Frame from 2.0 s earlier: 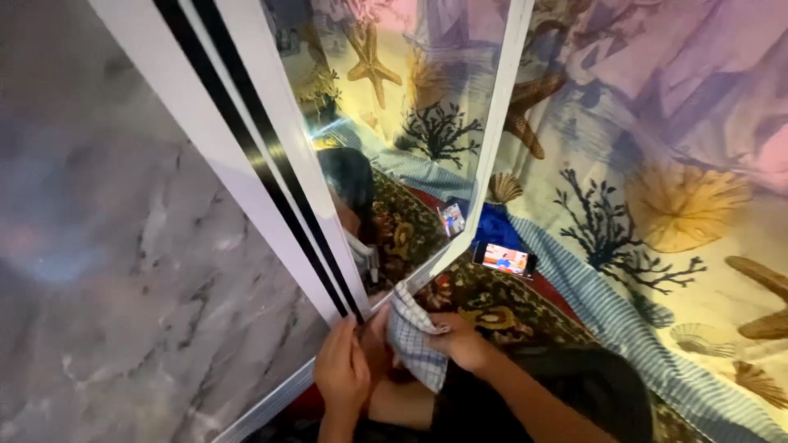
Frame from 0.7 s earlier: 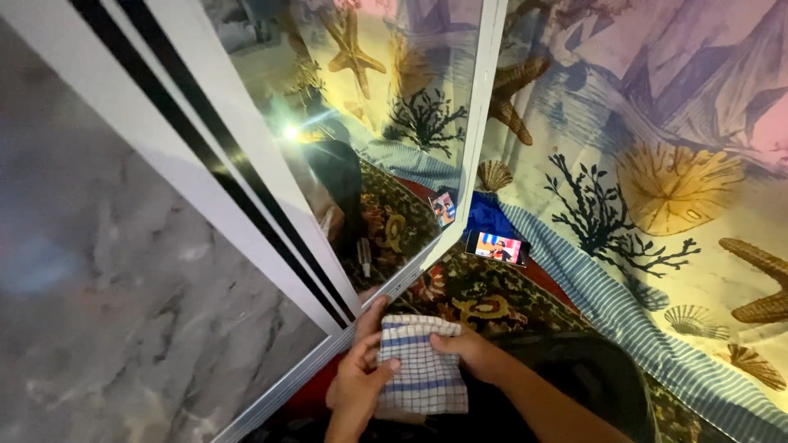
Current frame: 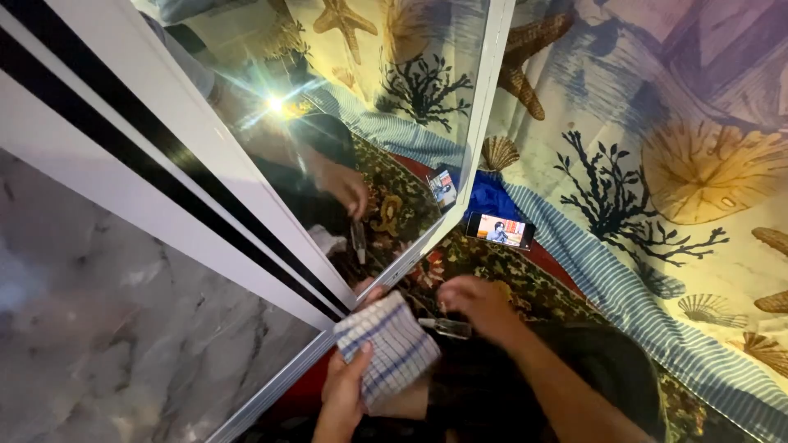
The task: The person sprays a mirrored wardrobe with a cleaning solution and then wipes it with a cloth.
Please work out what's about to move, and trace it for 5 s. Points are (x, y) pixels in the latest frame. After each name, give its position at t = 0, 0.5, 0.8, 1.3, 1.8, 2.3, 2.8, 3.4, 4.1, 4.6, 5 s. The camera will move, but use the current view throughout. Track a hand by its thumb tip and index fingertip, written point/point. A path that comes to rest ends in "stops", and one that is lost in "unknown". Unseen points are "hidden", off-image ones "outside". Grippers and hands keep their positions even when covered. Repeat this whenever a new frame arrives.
blue and white checkered cloth: (387, 347) (375, 348) (373, 350) (366, 357) (365, 355) (368, 355) (377, 354) (381, 357) (373, 355) (368, 358) (360, 367)
small clear spray bottle: (446, 327) (430, 329) (432, 325) (449, 297) (497, 322) (516, 363) (473, 256) (547, 187) (638, 157) (460, 311) (455, 316)
left hand: (366, 344)/(371, 332) (347, 343)/(361, 329) (346, 349)/(358, 334) (339, 354)/(357, 341) (338, 355)/(358, 338) (340, 353)/(363, 339) (346, 351)/(363, 338) (351, 354)/(367, 343) (345, 357)/(360, 339) (344, 357)/(352, 341) (336, 370)/(336, 342)
right hand: (448, 298)/(443, 293) (435, 332)/(433, 314) (441, 326)/(433, 306) (443, 301)/(443, 299) (480, 336)/(477, 318) (529, 379)/(517, 249) (430, 249)/(463, 186) (500, 180)/(574, 108) (591, 152)/(689, 95) (451, 315)/(452, 305) (449, 323)/(445, 312)

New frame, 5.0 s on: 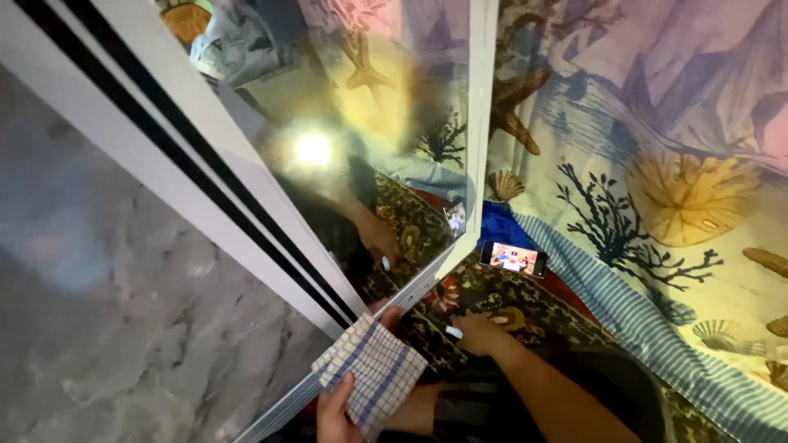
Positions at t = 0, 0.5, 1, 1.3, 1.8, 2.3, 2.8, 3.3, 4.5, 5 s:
blue and white checkered cloth: (372, 373) (381, 372) (410, 377) (415, 362) (412, 371) (413, 369) (414, 368) (408, 370) (410, 376) hidden
left hand: (350, 374)/(351, 351) (361, 369)/(366, 354) (390, 376)/(387, 361) (392, 368)/(388, 354) (395, 374)/(394, 347) (399, 378)/(392, 363) (394, 380)/(388, 357) (400, 373)/(388, 342) (402, 381)/(400, 363) unknown
right hand: (461, 343)/(457, 332) (427, 329)/(419, 329) (426, 361)/(411, 366) (424, 355)/(407, 352) (422, 360)/(404, 357) (420, 366)/(401, 354) (417, 359)/(401, 348) (412, 364)/(398, 353) (414, 359)/(406, 352) (440, 309)/(432, 320)

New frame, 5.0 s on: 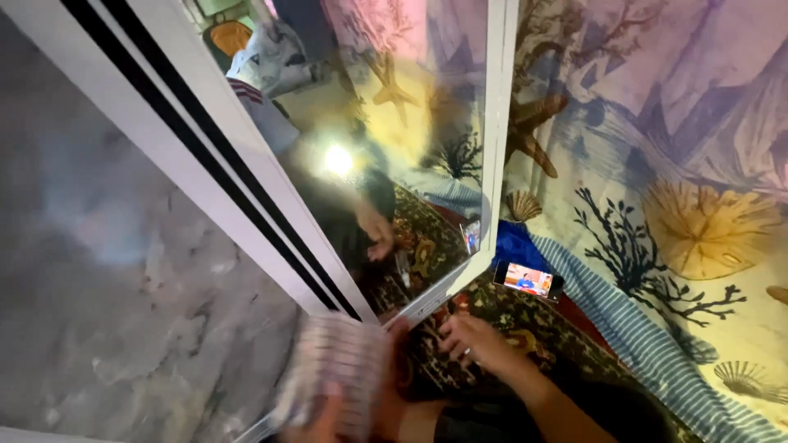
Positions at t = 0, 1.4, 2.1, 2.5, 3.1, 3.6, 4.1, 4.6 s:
blue and white checkered cloth: hidden (322, 167) (378, 253) (25, 73) (207, 245) (320, 256) (22, 71) (126, 208)
right hand: (453, 321)/(444, 332) (492, 302)/(498, 283) (494, 305)/(497, 290) (492, 309)/(496, 294) (482, 326)/(483, 311) (499, 311)/(487, 276) (493, 322)/(487, 289) (489, 322)/(495, 289)

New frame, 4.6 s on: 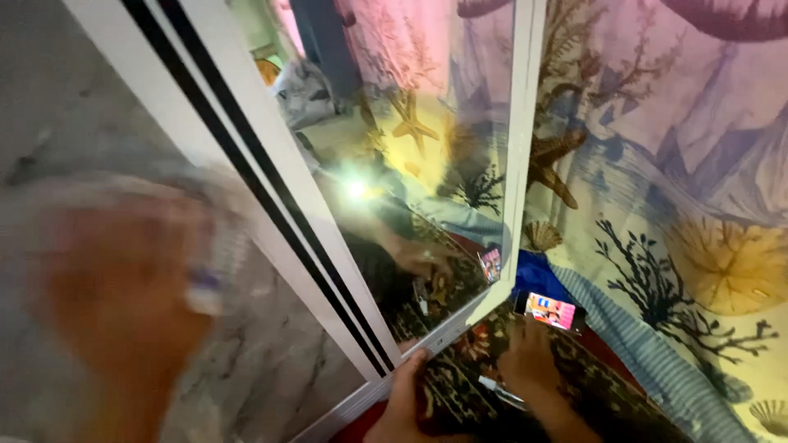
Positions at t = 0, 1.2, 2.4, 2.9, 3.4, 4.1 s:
blue and white checkered cloth: (160, 234) (102, 244) (210, 248) (142, 165) (322, 182) (236, 47)
left hand: (448, 409)/(416, 344) (202, 354)/(207, 296) (256, 268)/(238, 232) (228, 203)/(191, 142) (359, 224)/(361, 173) (269, 111)/outside
right hand: (505, 353)/(510, 319) (442, 371)/(433, 339) (460, 350)/(456, 319) (479, 365)/(472, 334) (484, 364)/(478, 337) (483, 367)/(482, 338)

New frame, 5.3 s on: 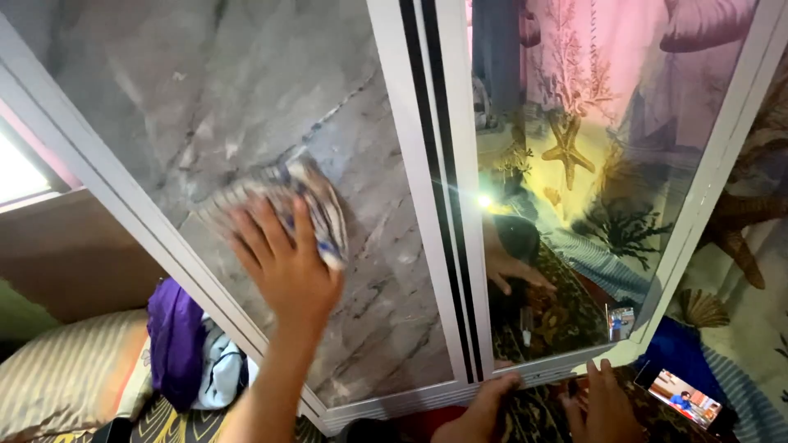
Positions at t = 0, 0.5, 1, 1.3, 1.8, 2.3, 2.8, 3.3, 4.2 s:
blue and white checkered cloth: (281, 209) (303, 190) (465, 275) (442, 284) (475, 143) (483, 281) (499, 35) (504, 257) (484, 190)
left hand: (326, 237)/(296, 196) (339, 226)/(334, 176) (464, 319)/(489, 284) (444, 321)/(461, 286) (497, 183)/(514, 129) (475, 310)/(507, 282) (484, 60)/outside (507, 292)/(525, 254) (498, 220)/(509, 172)

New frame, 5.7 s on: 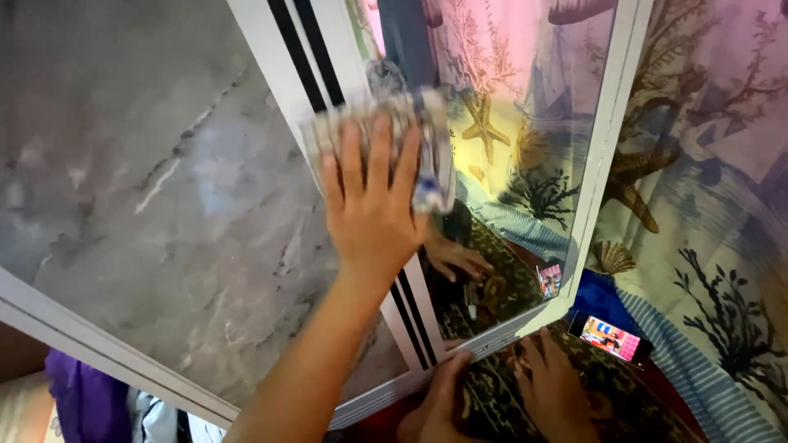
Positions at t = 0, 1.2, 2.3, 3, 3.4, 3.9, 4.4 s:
blue and white checkered cloth: (382, 148) (122, 321) (203, 123) (375, 319) (469, 416) (459, 425) (463, 408)
left hand: (412, 184)/(409, 126) (201, 335)/(142, 301) (275, 168)/(230, 98) (381, 341)/(393, 312) (430, 395)/(443, 373) (439, 414)/(441, 401) (442, 417)/(445, 405)
right hand: (518, 369)/(528, 337) (517, 374)/(525, 339) (514, 368)/(522, 335) (512, 384)/(518, 346) (509, 388)/(494, 374) (480, 426)/(468, 412) (485, 407)/(471, 386)

